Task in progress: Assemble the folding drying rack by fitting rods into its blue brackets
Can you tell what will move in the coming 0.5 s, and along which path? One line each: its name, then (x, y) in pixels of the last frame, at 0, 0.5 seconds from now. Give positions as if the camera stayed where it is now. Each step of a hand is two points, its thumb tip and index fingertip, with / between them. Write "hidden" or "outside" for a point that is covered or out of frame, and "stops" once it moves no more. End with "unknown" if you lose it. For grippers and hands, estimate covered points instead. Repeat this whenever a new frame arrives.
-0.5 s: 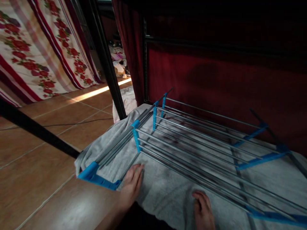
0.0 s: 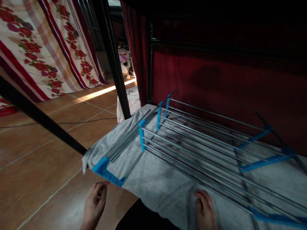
left hand: (107, 187)/(108, 187) (119, 158)/(121, 153)

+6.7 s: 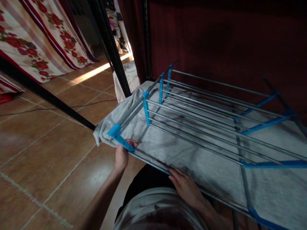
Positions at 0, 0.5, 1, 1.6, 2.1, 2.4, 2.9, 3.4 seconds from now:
left hand: (124, 140)/(131, 146) (127, 139)/(133, 149) (129, 136)/(131, 147) stops
right hand: (171, 176)/(166, 171) (143, 165)/(139, 158) (140, 162)/(135, 154) (143, 159)/(137, 153) stops

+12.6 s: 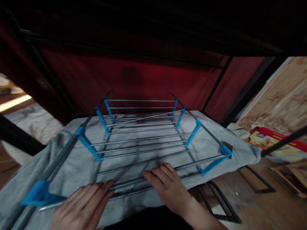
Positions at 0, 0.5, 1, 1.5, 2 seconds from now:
metal drying rack with blue brackets: (142, 142) (145, 146) (143, 149) stops
silver metal rod: (139, 180) (155, 174) stops

